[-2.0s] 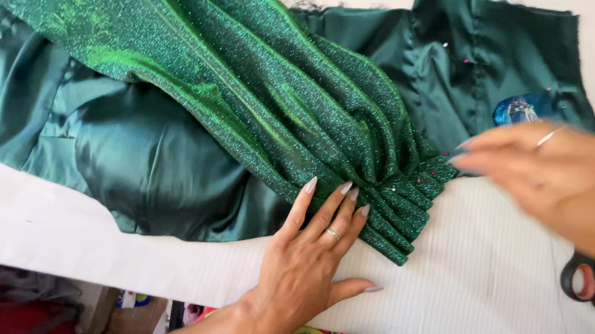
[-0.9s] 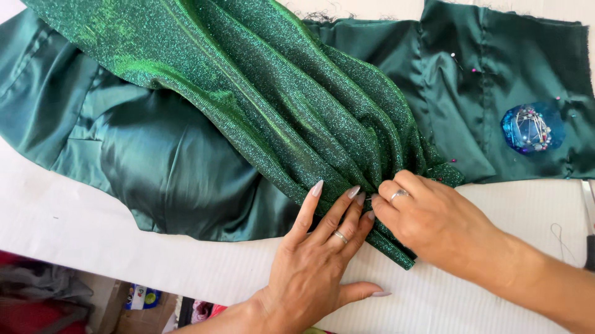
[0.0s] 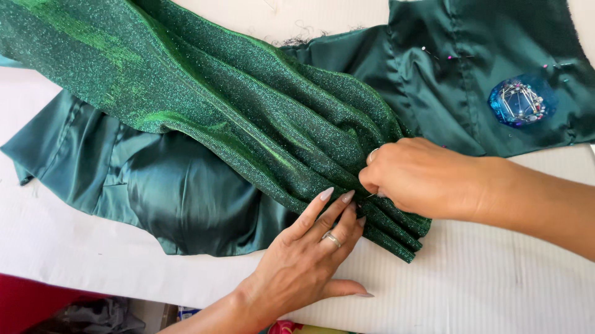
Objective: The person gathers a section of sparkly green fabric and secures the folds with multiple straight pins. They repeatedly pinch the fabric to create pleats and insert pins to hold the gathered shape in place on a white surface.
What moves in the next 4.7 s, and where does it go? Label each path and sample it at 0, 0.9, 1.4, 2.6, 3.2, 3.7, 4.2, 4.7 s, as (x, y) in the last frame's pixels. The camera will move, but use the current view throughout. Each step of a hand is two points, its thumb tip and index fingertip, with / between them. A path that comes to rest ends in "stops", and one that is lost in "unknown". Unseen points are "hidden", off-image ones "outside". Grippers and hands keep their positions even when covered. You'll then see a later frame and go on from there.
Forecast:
sparkly green fabric: (256, 121) (252, 116) (250, 114) (256, 117) (246, 121) (248, 123) (260, 111) (265, 105)
left hand: (372, 297)/(361, 217) (365, 294)/(358, 218) (358, 297)/(355, 220) (356, 212)/(369, 208) (352, 214)/(369, 208) (355, 213)/(371, 210) (372, 212)/(374, 196) (372, 208)/(377, 195)
right hand: (405, 186)/(390, 197) (374, 194)/(375, 205) (374, 197)/(369, 204) (387, 200)/(386, 204) (382, 199)/(389, 180) (377, 201)/(387, 179) (384, 194)/(388, 173) (377, 195)/(387, 175)

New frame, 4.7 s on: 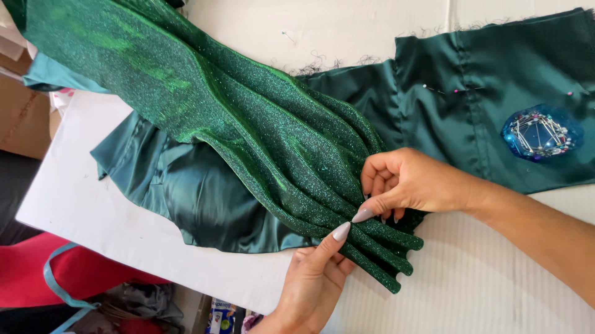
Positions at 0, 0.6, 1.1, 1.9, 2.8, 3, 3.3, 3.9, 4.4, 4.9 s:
sparkly green fabric: (260, 130) (270, 119) (265, 123) (258, 118) (261, 115) (265, 114) stops
thin silver straight pin: hidden (376, 213) (376, 213) (366, 211) (432, 217) (471, 231) stops
left hand: (345, 227)/(357, 216) (324, 299)/(315, 311) (334, 285)/(347, 211) (342, 227)/(354, 186) (340, 227)/(348, 187) (341, 229)/(346, 187) (339, 204)/(343, 191) (353, 199)/(345, 189) (350, 191)/(343, 185) (348, 207)/(343, 195)
right hand: (356, 216)/(370, 197) (430, 193)/(440, 180) (461, 174)/(464, 177) (378, 215)/(387, 213) (458, 228)/(469, 242) (493, 237)/(503, 245) (393, 248)/(400, 232) (371, 234)/(387, 223) (370, 234)/(388, 223) (368, 227)/(386, 229)

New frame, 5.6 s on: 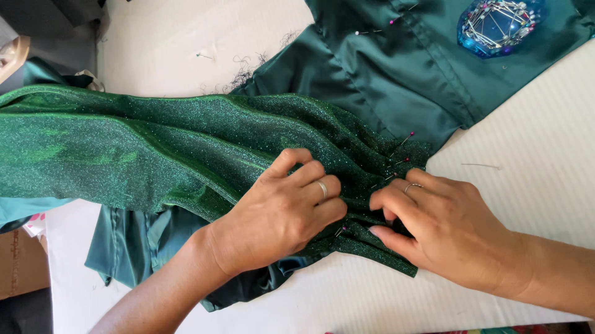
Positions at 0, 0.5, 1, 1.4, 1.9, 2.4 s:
left hand: (341, 201)/(329, 211) (338, 203)/(328, 209) (329, 205)/(335, 215) (344, 210)/(323, 208) (342, 207)/(323, 195) (344, 213)/(324, 197)
right hand: (374, 222)/(384, 213) (376, 225)/(381, 221) (384, 217)/(372, 210) (379, 220)/(400, 207) (396, 221)/(409, 219) (398, 219)/(415, 214)

